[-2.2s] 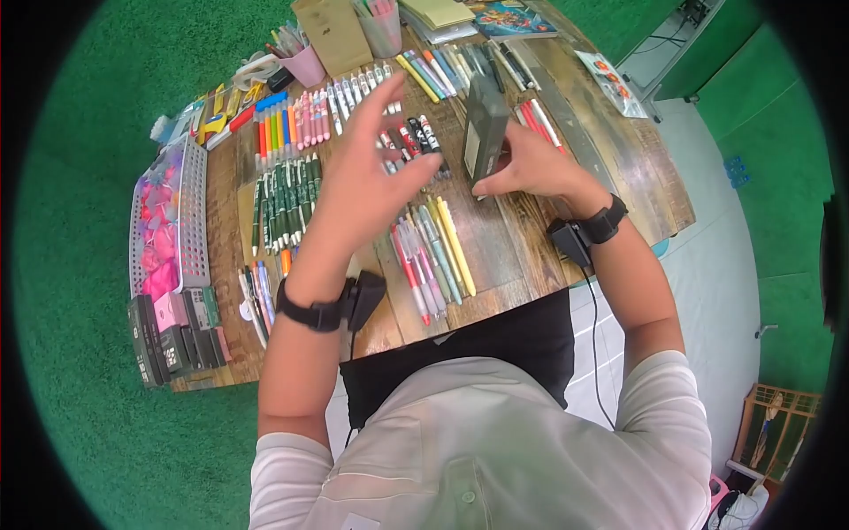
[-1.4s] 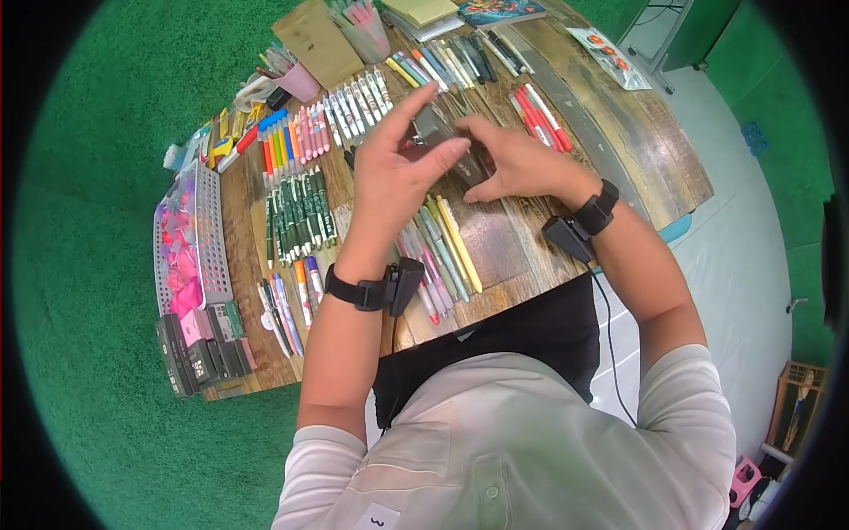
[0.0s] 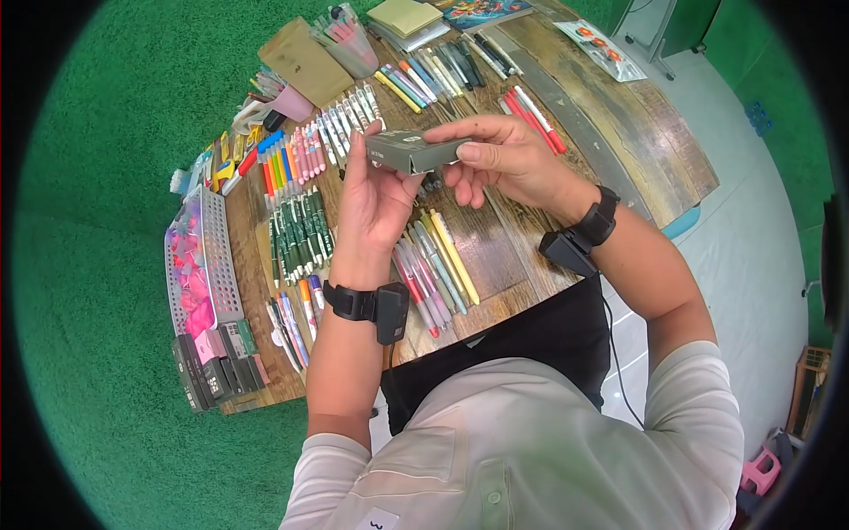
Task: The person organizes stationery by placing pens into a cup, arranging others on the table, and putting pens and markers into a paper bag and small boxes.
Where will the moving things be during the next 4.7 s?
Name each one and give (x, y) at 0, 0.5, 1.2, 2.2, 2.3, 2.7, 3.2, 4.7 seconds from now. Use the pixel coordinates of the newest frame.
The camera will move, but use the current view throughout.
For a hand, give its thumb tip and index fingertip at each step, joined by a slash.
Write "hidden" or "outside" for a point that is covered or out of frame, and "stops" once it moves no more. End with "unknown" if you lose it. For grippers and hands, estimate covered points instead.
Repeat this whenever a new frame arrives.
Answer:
dark green pen box: (418, 151) (394, 155) (400, 157) (526, 45) (525, 45) (524, 45) stops
left hand: (351, 137)/(381, 127) (340, 131)/(382, 115) (371, 138)/(388, 117) (324, 166)/(329, 146) (327, 168)/(333, 148) (337, 171)/(344, 152) (310, 174)/(321, 159) (196, 369)/(168, 357)
right hand: (464, 147)/(429, 138) (442, 200)/(426, 174) (446, 192)/(432, 164) (552, 53)/(553, 47) (550, 54)/(554, 50) (543, 56)/(559, 47) (543, 27)/(549, 23) (425, 116)/(431, 110)

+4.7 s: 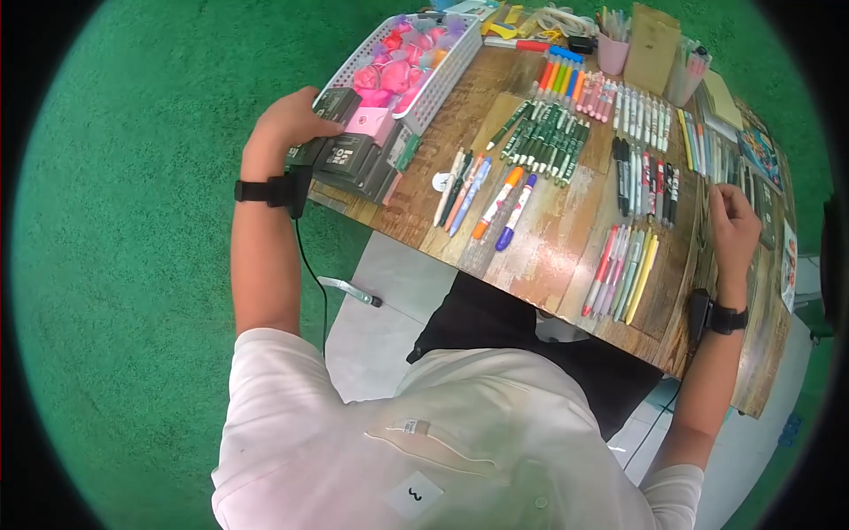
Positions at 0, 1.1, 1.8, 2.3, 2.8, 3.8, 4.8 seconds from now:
dark green pen box: (318, 129) (657, 147) (660, 205) (653, 226) (653, 216) (637, 188) (624, 164)
pale yellow pen: (642, 280) (642, 280) (642, 280) (642, 280) (642, 280) (684, 253) (703, 148)
left hand: (338, 129)/(313, 95) (672, 170)/(632, 81) (655, 234)/(665, 205) (635, 235)/(666, 219) (657, 238)/(671, 211) (642, 155)/(663, 148) (633, 159)/(657, 166)
right hand: (716, 188)/(718, 188) (676, 207)/(692, 157) (683, 213)/(695, 181) (692, 204)/(686, 184) (683, 213)/(681, 202) (682, 244)/(689, 239) (727, 155)/(726, 122)

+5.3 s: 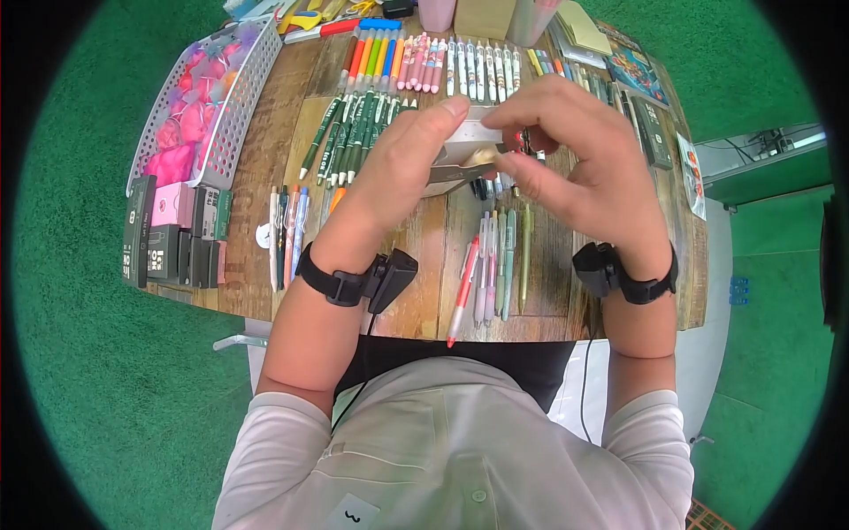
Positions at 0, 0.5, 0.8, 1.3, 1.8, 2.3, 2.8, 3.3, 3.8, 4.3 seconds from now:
dark green pen box: (459, 162) (468, 168) (471, 162) (476, 165) stops
pale yellow pen: (483, 156) (497, 163) stops
olive green pen: (525, 257) (525, 257) (564, 234) (566, 143) (513, 159) (553, 97) (574, 89) stops
left hand: (449, 98)/(491, 138) (465, 106)/(510, 139) (464, 103)/(510, 134) (465, 113)/(495, 153) (472, 116)/(489, 159) (469, 108)/(510, 137) stops
right hand: (515, 156)/(500, 122) (539, 237)/(557, 232) (565, 224)/(578, 220) (569, 145)/(572, 119) (524, 175)/(534, 155) (570, 75)/(561, 57) (598, 60)/(617, 19) (599, 67)/(638, 19) (588, 70)/(619, 25) (585, 81)/(621, 26)

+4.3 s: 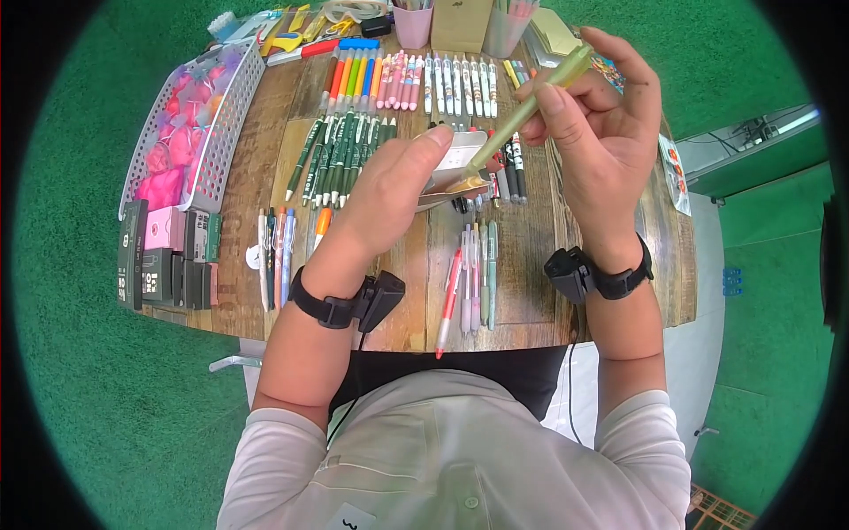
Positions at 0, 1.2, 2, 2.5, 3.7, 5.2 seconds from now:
olive green pen: (531, 107) (459, 177) (464, 181) (466, 180) hidden hidden
gray-blue pen: (492, 273) (492, 273) (492, 273) (492, 273) (459, 179) hidden
translucent sage green pen: (484, 273) (484, 273) (484, 273) (484, 273) (484, 273) (524, 144)
right hand: (549, 91)/(583, 33) (493, 163)/(499, 148) (517, 168)/(500, 157) (504, 237)/(519, 231) (492, 176)/(486, 157) (508, 168)/(504, 142)

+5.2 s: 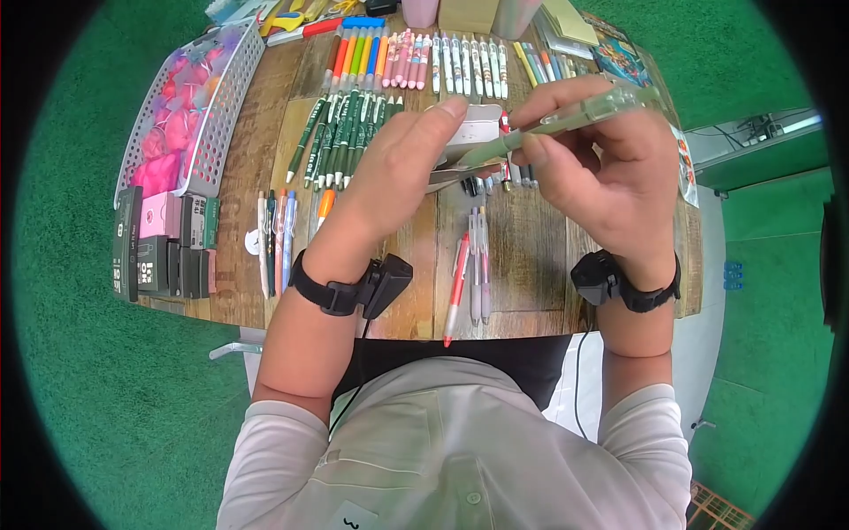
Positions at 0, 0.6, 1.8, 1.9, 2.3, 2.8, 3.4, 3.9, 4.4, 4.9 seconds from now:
dark green pen box: (462, 156) (467, 155) (463, 158) (464, 158) (463, 155) (461, 156) (449, 161) (452, 157) (446, 163) (444, 166)
translucent sage green pen: (557, 123) (469, 162) hidden hidden hidden hidden hidden hidden hidden hidden
translucent pink pen: (484, 264) (484, 264) (599, 169) (628, 158) (601, 82) (587, 88) (482, 114) (466, 151) hidden hidden
left hand: (453, 98)/(495, 140) (450, 100)/(490, 138) (451, 99)/(502, 137) (455, 101)/(503, 138) (451, 103)/(491, 130) (448, 100)/(493, 130) (435, 86)/(492, 111) (429, 88)/(482, 114) (434, 93)/(485, 121) (428, 89)/(481, 124)
right hand: (531, 149)/(527, 122) (526, 156)/(523, 127) (619, 153)/(616, 145) (665, 118)/(660, 113) (645, 55)/(641, 65) (610, 63)/(620, 73) (480, 137)/(508, 63) (481, 140)/(482, 117) (482, 163)/(482, 156) (499, 181)/(463, 160)

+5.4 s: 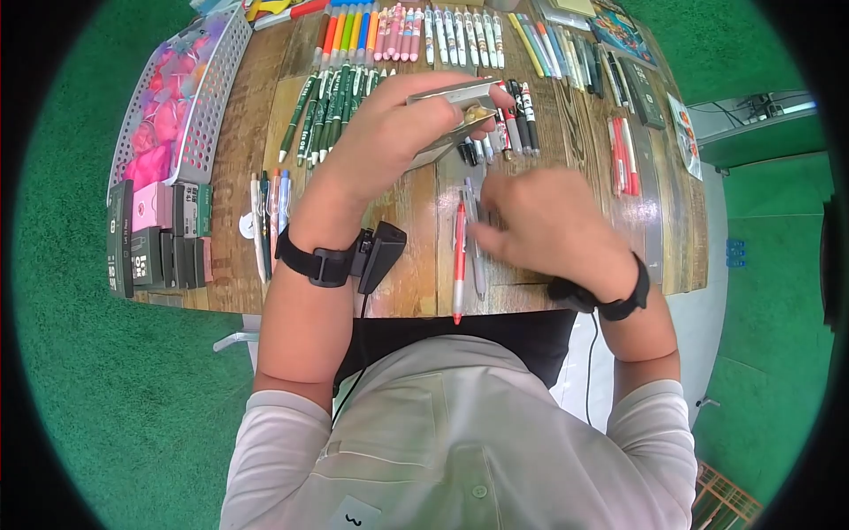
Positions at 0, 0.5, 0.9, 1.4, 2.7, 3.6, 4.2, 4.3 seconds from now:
dark green pen box: (454, 127) (459, 128) (458, 119) (437, 124) (423, 127) (417, 128) (413, 119) (414, 117)
translucent lilac pen: (475, 238) (524, 186) (617, 82) (494, 70) hidden hidden hidden hidden
left hand: (452, 111)/(501, 98) (452, 112)/(505, 103) (452, 98)/(506, 100) (423, 75)/(484, 95) (412, 67)/(456, 84) (400, 54)/(445, 66) (394, 61)/(413, 78) (373, 57)/(408, 70)
right hand: (485, 223)/(505, 209) (537, 204)/(544, 190) (637, 86)/(632, 29) (490, 86)/(487, 43) (459, 116)/(446, 102) (472, 126)/(432, 103) (444, 65)/(438, 71) (446, 66)/(441, 70)

